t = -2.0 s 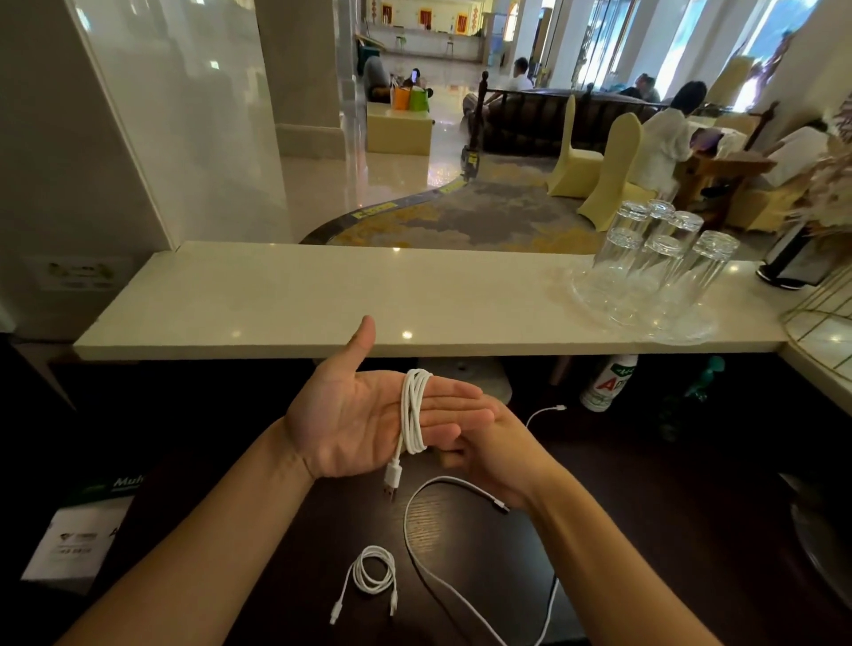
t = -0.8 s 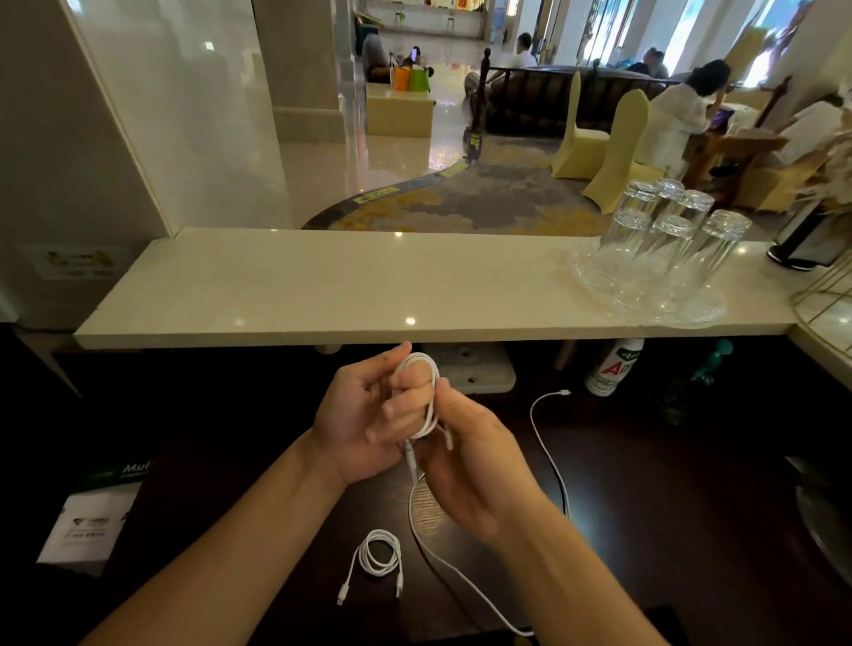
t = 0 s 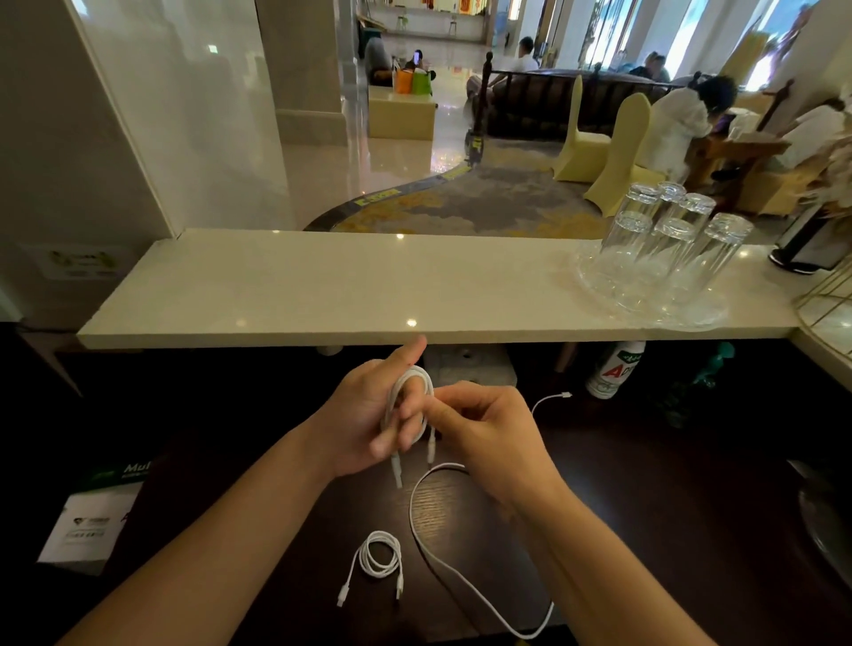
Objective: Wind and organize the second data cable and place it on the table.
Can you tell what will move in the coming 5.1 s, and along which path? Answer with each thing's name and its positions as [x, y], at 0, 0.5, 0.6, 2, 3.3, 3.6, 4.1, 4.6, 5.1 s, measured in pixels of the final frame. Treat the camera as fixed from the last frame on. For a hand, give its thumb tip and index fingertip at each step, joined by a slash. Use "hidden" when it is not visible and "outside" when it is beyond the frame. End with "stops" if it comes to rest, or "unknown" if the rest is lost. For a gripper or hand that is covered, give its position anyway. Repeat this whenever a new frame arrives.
white data cable: [409, 404] [419, 409] [408, 430] [466, 482] [439, 518] [443, 513] [432, 532] [421, 551] [417, 531]
left hand: [419, 341]/[405, 419] [433, 365]/[422, 435] [426, 373]/[419, 439] [484, 451]/[501, 488] [460, 485]/[483, 519] [455, 467]/[466, 520] [418, 467]/[450, 495] [408, 481]/[436, 496] [417, 482]/[423, 525]
right hand: [419, 394]/[409, 405] [415, 411]/[412, 449] [412, 417]/[405, 448] [458, 494]/[447, 463] [438, 504]/[431, 492] [431, 503]/[418, 500] [420, 466]/[420, 505] [406, 478]/[410, 506] [420, 482]/[416, 518]

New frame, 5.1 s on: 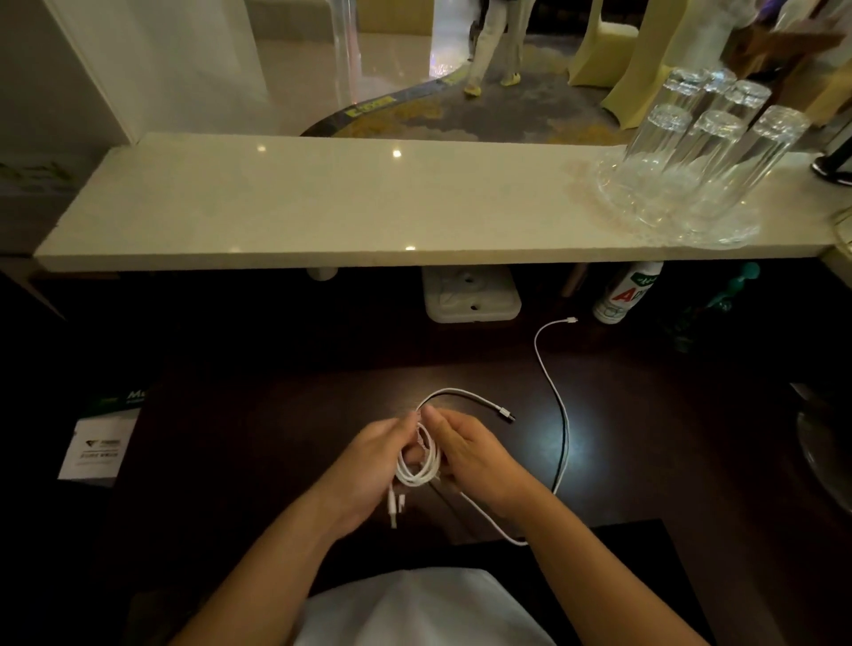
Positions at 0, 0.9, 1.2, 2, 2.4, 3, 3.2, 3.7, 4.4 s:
white data cable: [417, 457] [420, 431] [427, 440] [400, 428] [414, 432] [414, 446] [423, 438] [407, 443] [399, 465]
left hand: [417, 409]/[423, 451] [401, 392]/[436, 412] [409, 404]/[439, 432] [381, 387]/[412, 413] [403, 399]/[417, 433] [423, 414]/[430, 441] [415, 435]/[419, 426] [400, 439]/[408, 407] [399, 439]/[413, 399]
right hand: [419, 409]/[415, 444] [426, 441]/[419, 421] [434, 448]/[431, 401] [431, 432]/[422, 427] [412, 451]/[420, 435] [427, 449]/[419, 440] [430, 456]/[422, 443] [400, 460]/[390, 457] [401, 434]/[399, 473]

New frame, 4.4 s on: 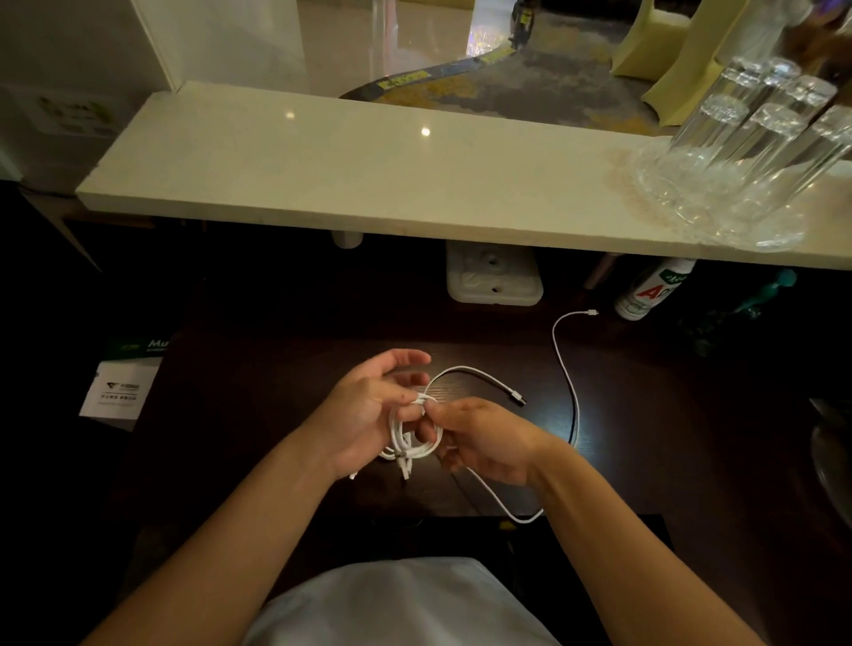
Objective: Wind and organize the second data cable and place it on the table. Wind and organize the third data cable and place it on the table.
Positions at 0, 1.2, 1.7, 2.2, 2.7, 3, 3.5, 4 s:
white data cable: [417, 428] [298, 409] [309, 422] stops
white data cable: [527, 519] [527, 519] [527, 519] [540, 501] [622, 360] [690, 341] [663, 369] [591, 392]
left hand: [418, 403]/[435, 367] [284, 406]/[282, 379] [260, 406]/[285, 386] [398, 427]/[422, 417] [585, 363]/[563, 394] [641, 332]/[653, 365] [656, 296]/[687, 283] [638, 297]/[680, 295]
right hand: [421, 399]/[417, 434] [298, 437]/[302, 424] [303, 461]/[324, 441] [462, 460]/[460, 450] [628, 362]/[634, 380] [675, 346]/[674, 370] [598, 383]/[594, 403] [556, 422]/[548, 439]

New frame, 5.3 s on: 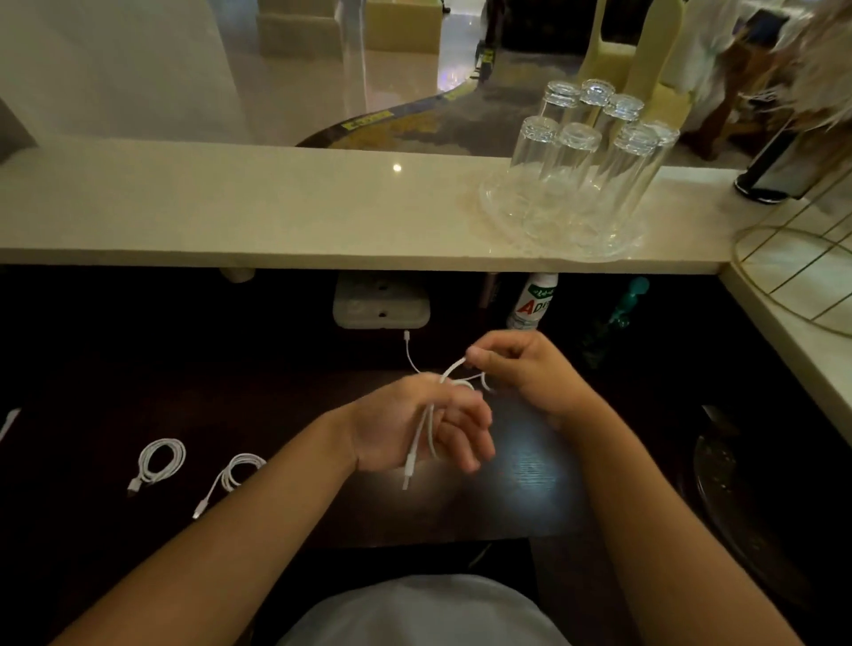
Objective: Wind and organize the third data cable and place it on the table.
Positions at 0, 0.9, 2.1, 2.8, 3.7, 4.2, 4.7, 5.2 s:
white data cable: [439, 397] [429, 426] [417, 369] [436, 420] [422, 409] [396, 386] [435, 424] [433, 421]
left hand: [487, 406]/[493, 431] [410, 342]/[456, 376] [373, 292]/[449, 324] [439, 351]/[498, 406] [394, 327]/[485, 385] [373, 316]/[425, 345] [432, 356]/[473, 401] [399, 329]/[492, 399]
right hand: [462, 356]/[466, 367] [442, 467]/[459, 490] [451, 436]/[447, 466] [453, 415]/[465, 427] [438, 437]/[438, 454] [441, 485]/[447, 512] [456, 385]/[468, 400] [446, 393]/[448, 407]

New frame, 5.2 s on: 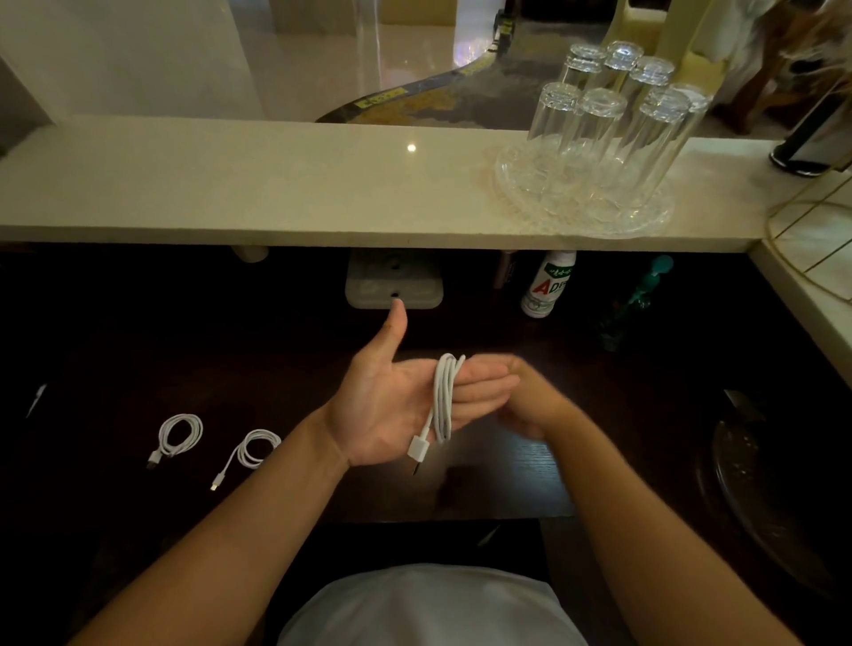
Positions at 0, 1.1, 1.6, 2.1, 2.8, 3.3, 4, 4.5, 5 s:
white data cable: [443, 397] [414, 368] [416, 356] [426, 355] [415, 364] [426, 396] [429, 396] [433, 384] [439, 400]
left hand: [410, 304]/[504, 377] [413, 315]/[442, 325] [387, 303]/[371, 341] [418, 302]/[386, 344] [412, 318]/[462, 332] [424, 345]/[427, 391] [435, 351]/[406, 377] [442, 342]/[441, 379] [450, 353]/[429, 387]
right hand: [458, 372]/[459, 386] [432, 402]/[431, 431] [444, 408]/[419, 408] [427, 371]/[423, 392] [446, 361]/[434, 389] [441, 391]/[451, 423] [467, 386]/[442, 407] [473, 406]/[434, 391] [471, 409]/[454, 395]

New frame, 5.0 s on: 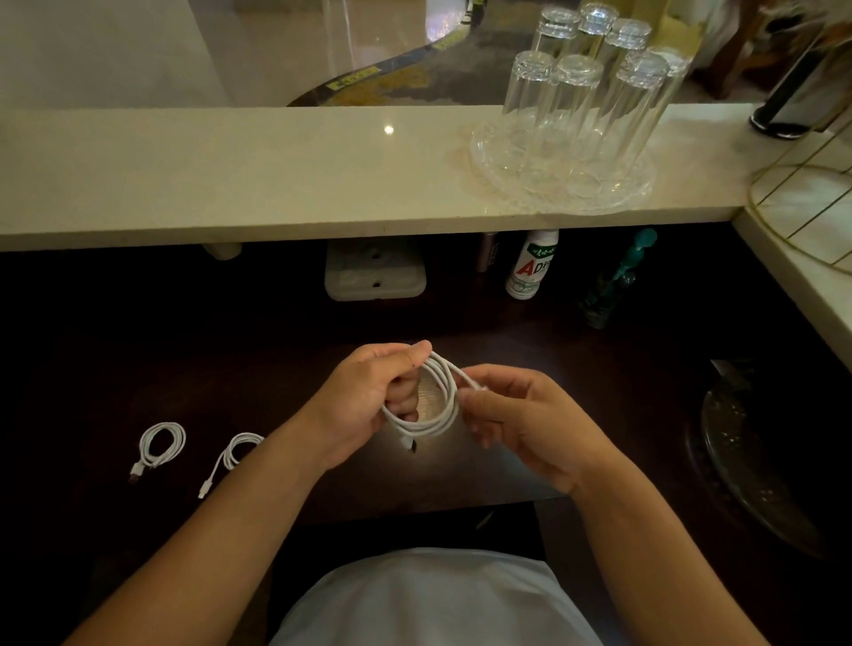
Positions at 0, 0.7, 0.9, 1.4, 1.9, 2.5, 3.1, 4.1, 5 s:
white data cable: [422, 396] [425, 400] [422, 399] [427, 399] [431, 403] [425, 399] [413, 390] [394, 433] [333, 441]
left hand: [431, 346]/[409, 384] [428, 353]/[407, 392] [428, 351]/[437, 401] [425, 353]/[415, 396] [432, 354]/[412, 390] [418, 347]/[441, 382] [412, 334]/[407, 368] [379, 399]/[384, 390] [281, 400]/[296, 416]
right hand: [455, 402]/[437, 389] [435, 392]/[420, 391] [453, 402]/[418, 391] [463, 395]/[442, 385] [437, 418]/[430, 398] [425, 433]/[415, 369] [472, 406]/[467, 409] [396, 408]/[370, 415] [350, 428]/[344, 434]

